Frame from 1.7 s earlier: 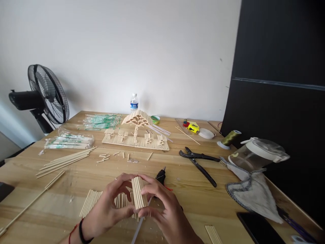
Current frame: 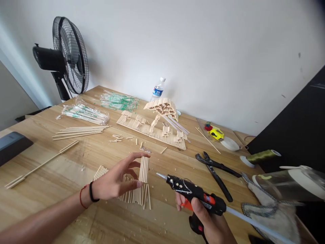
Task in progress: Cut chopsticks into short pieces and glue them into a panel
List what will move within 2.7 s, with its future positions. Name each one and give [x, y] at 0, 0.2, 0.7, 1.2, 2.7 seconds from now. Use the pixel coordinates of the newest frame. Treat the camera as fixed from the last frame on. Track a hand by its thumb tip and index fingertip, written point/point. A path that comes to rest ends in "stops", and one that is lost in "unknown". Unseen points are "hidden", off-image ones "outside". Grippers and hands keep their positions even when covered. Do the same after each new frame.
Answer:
small panel of wooden sticks: [144, 169] [144, 170] [145, 172] [145, 172] [147, 177]
black hot glue gun: [196, 195] [190, 199] [185, 201] [184, 202] [187, 198]
left hand: [144, 183]/[150, 156] [143, 184]/[150, 156] [143, 187]/[149, 156] [143, 187]/[150, 156] [144, 193]/[155, 161]
right hand: [192, 193]/[182, 205] [186, 203]/[180, 214] [176, 205]/[172, 203] [177, 204]/[172, 191] [177, 196]/[175, 203]

